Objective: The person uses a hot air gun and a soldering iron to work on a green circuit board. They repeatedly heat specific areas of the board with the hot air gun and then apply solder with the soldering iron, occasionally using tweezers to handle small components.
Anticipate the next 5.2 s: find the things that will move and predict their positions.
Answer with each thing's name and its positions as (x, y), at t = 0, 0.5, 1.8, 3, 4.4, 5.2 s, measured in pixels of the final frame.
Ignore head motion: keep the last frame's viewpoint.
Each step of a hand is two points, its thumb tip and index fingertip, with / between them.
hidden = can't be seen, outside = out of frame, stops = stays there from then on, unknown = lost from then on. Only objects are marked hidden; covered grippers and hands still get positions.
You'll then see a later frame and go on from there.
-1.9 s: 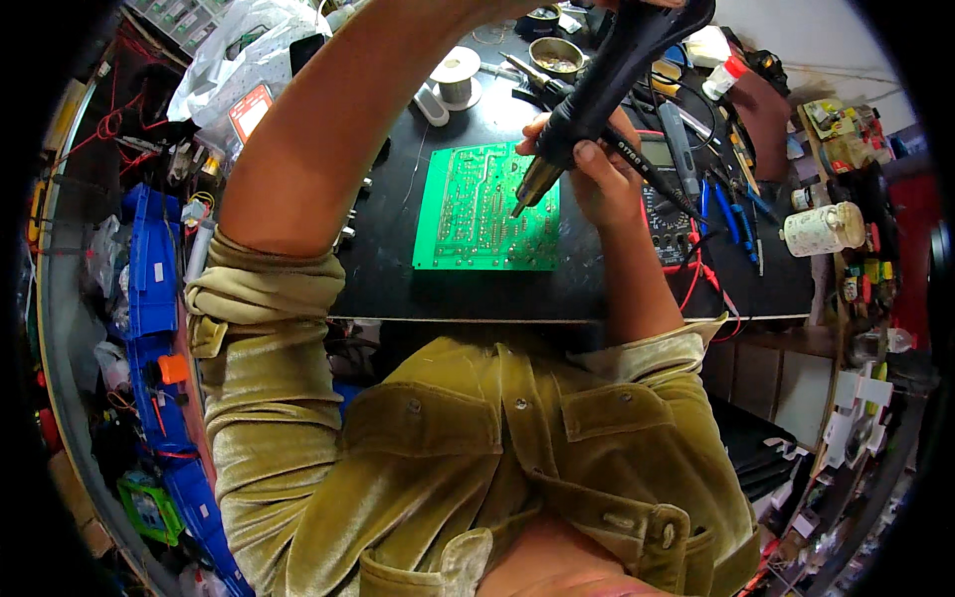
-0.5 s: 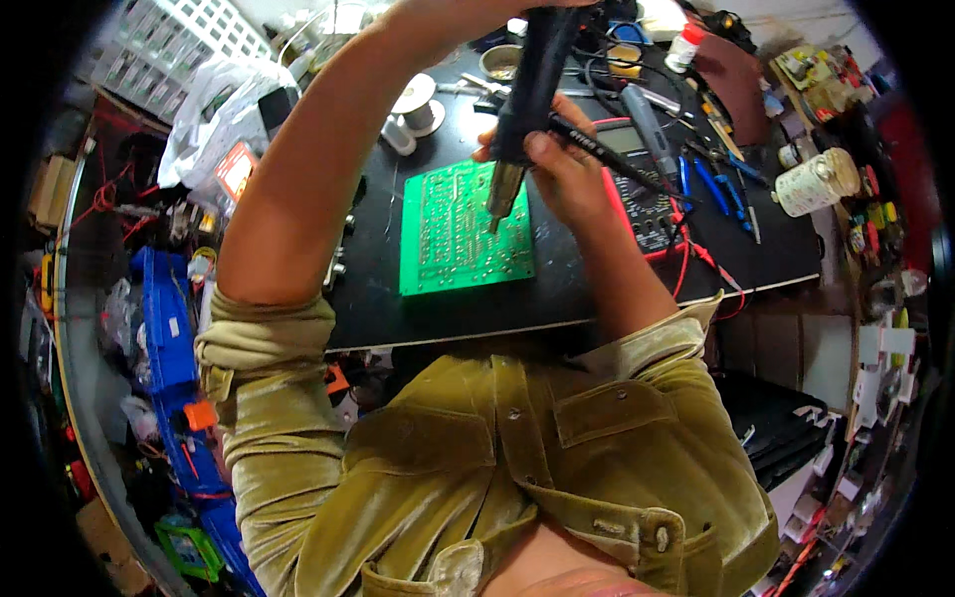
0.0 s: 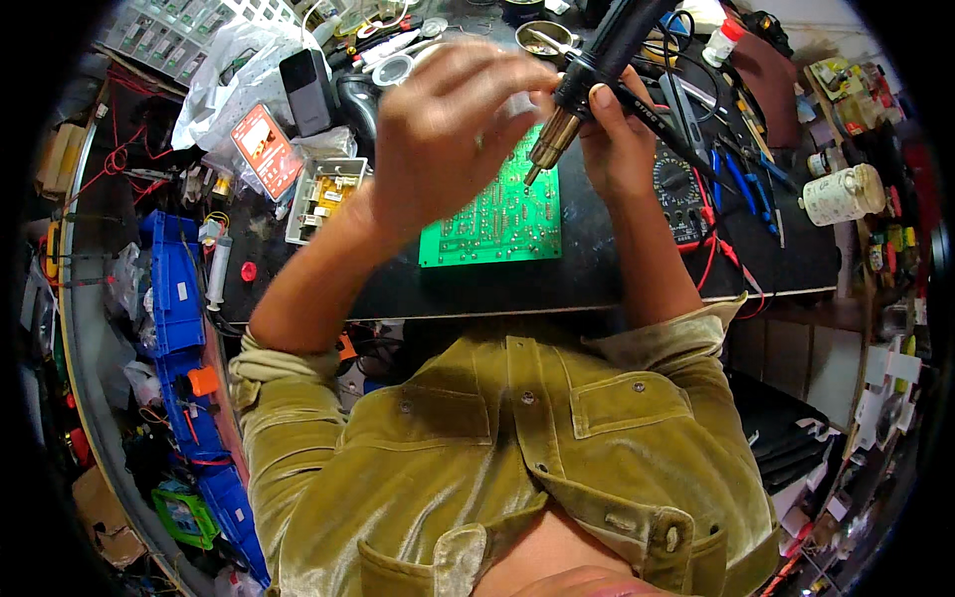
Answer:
black hot air gun: (597, 63) (619, 43) (579, 80) (431, 53) (436, 54) (416, 63)
black soldering iron: (619, 93) (622, 88) (622, 107) (594, 95) stops
left hand: (543, 114)/(543, 68) (552, 234)/(567, 147) (634, 37)/(620, 17) outside/(422, 1) outside outside
right hand: (589, 89)/(583, 62) (604, 83)/(587, 64) (570, 80)/(578, 68) (560, 95)/(568, 72) stops

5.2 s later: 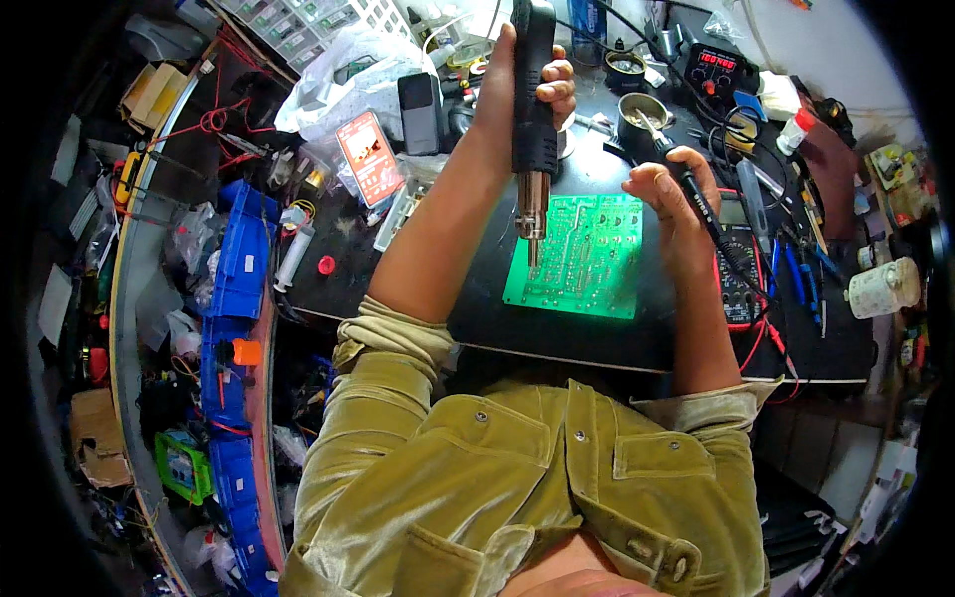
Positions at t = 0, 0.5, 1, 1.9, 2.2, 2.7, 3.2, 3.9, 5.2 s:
black hot air gun: (534, 116) (561, 119) (626, 135) (622, 125) (634, 119) (645, 135) (628, 133) (471, 23) outside
black soldering iron: (685, 179) (688, 182) (682, 183) (679, 189) (677, 188) (689, 191) (678, 190) (674, 194) (808, 219)
left hand: (500, 24)/(554, 53) (542, 46)/(579, 66) (650, 98)/(640, 74) (630, 124)/(633, 99) (645, 124)/(645, 104) (660, 115)/(655, 97) (629, 93)/(632, 95) outside outside
right hand: (660, 173)/(668, 154) (655, 174)/(667, 152) (634, 179)/(664, 156) (630, 173)/(663, 153) (624, 176)/(659, 150) (641, 177)/(670, 155) (631, 191)/(659, 162) (627, 195)/(650, 163) (793, 194)/(798, 191)

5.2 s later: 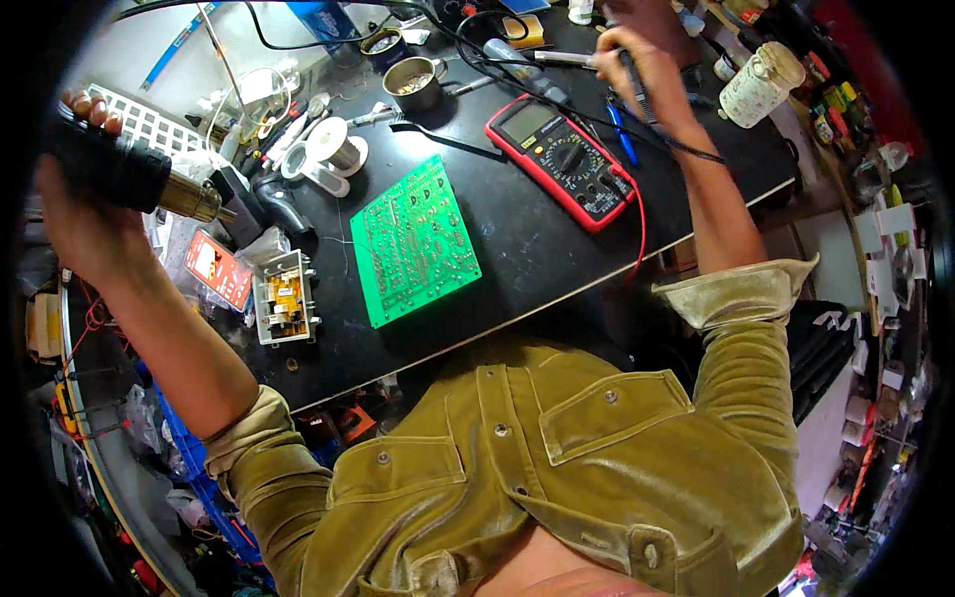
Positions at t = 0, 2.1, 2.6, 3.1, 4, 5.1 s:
black hot air gun: (107, 164) hidden hidden hidden (214, 51) (622, 88)
black soldering iron: (628, 69) (598, 85) (526, 51) (539, 31) (568, 126) hidden
right hand: (597, 55)/(601, 50) (577, 96)/(584, 69) (506, 63)/(509, 33) (487, 46)/(490, 18) (496, 130)/(527, 94) (594, 112)/(619, 47)

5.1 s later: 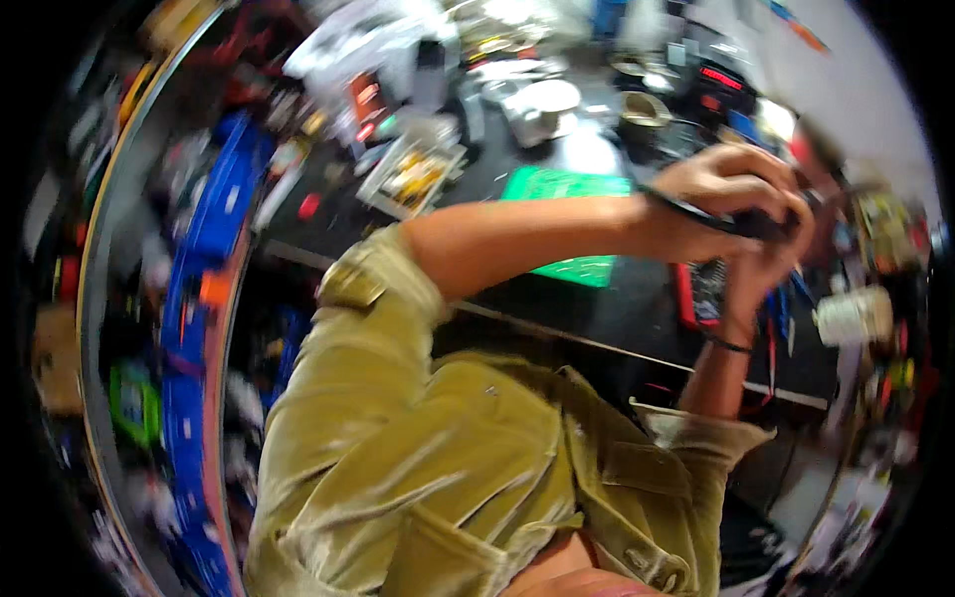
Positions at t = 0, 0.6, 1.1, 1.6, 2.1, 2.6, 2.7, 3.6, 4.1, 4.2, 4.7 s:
black hot air gun: (776, 216) (679, 99) (721, 88) (710, 78) (796, 110) (849, 196) (848, 208) (828, 228) (828, 219) stops
black soldering iron: hidden (762, 167) (758, 162) (730, 157) (746, 176) (798, 249) (801, 253) (810, 259) (802, 251) (796, 246) (771, 221)
left hand: (753, 252)/(775, 224) (711, 209)/(732, 201) (657, 282)/(669, 265) (684, 148)/(669, 118) (706, 116)/(693, 112) (807, 189)/(798, 177) (811, 205)/(802, 193) (811, 245)/(811, 227) (763, 191)/(764, 182) (739, 165)/(738, 157) (624, 112)/(649, 103)
right hand: (750, 220)/(785, 190) (739, 161)/(754, 147) (714, 143)/(758, 131) (679, 147)/(726, 129) (685, 169)/(735, 156) (745, 227)/(783, 239) (749, 233)/(787, 246) (765, 244)/(801, 252) (763, 230)/(794, 243) (758, 227)/(787, 239) (741, 201)/(765, 207)

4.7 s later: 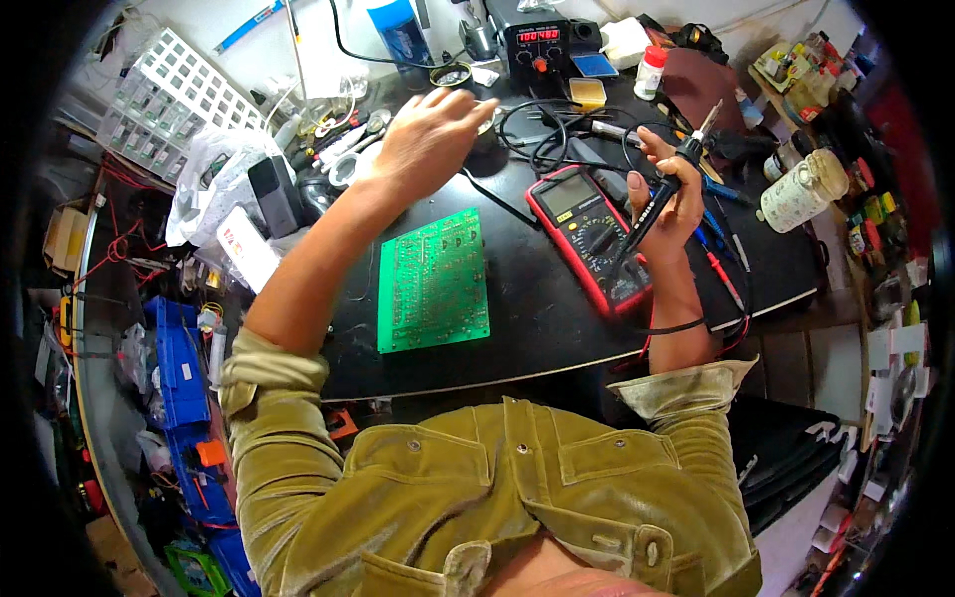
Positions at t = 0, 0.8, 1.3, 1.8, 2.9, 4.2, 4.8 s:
black soldering iron: (675, 176) (693, 179) (696, 176) (686, 179) (517, 170) (489, 188) (488, 214)
left hand: (471, 130)/(493, 107) (512, 64)/(545, 51) (513, 63)/(544, 49) (488, 139)/(499, 120) (384, 220)/(385, 202) (371, 352)/(370, 337) (377, 283)/(374, 277)
right hand: (630, 170)/(662, 164) (649, 171)/(679, 166) (650, 169)/(679, 166) (646, 168)/(673, 165) (539, 183)/(518, 153) (498, 199)/(481, 170) (467, 224)/(465, 197)

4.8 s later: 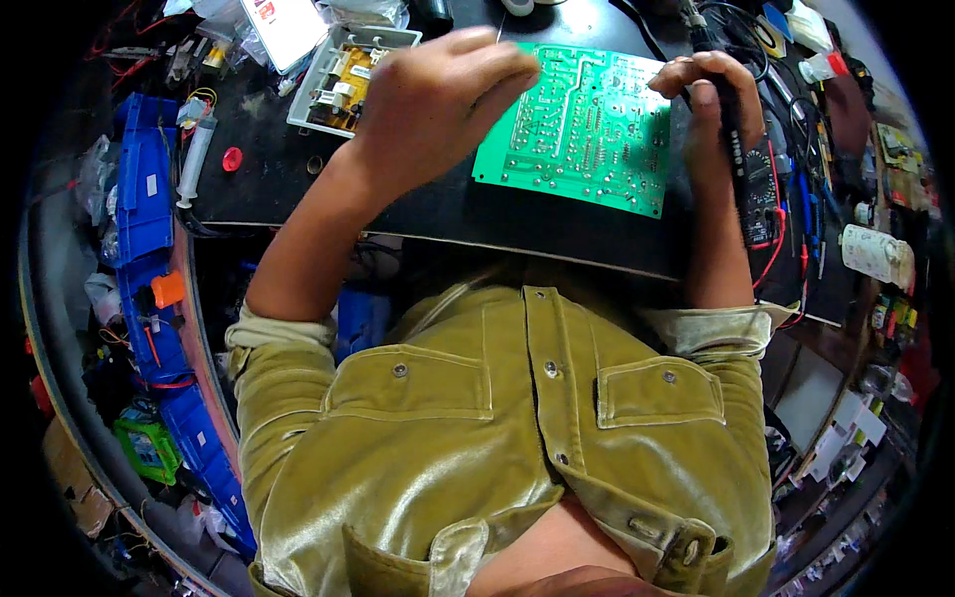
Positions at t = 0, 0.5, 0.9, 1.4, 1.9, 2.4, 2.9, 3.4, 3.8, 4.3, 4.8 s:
black soldering iron: (722, 93) (698, 83) (719, 74) (735, 84) (709, 81) (744, 85) (723, 94) (719, 94) (704, 85) (687, 74) (664, 73)
left hand: (524, 85)/(522, 75) (617, 93)/(607, 84) (605, 83)/(597, 79) (598, 79)/(589, 74) (604, 96)/(594, 92) (603, 86)/(588, 76) (615, 89)/(596, 83) (621, 85)/(601, 80) (568, 83)/(563, 81) (567, 69)/(556, 72) (571, 81)/(568, 81)
right hand: (693, 84)/(697, 56) (633, 89)/(669, 72) (652, 86)/(697, 71) (662, 93)/(718, 71) (639, 95)/(687, 87) (677, 89)/(725, 83) (668, 95)/(709, 80) (665, 88)/(702, 71) (632, 88)/(663, 72) (636, 89)/(670, 68) (619, 93)/(646, 76)

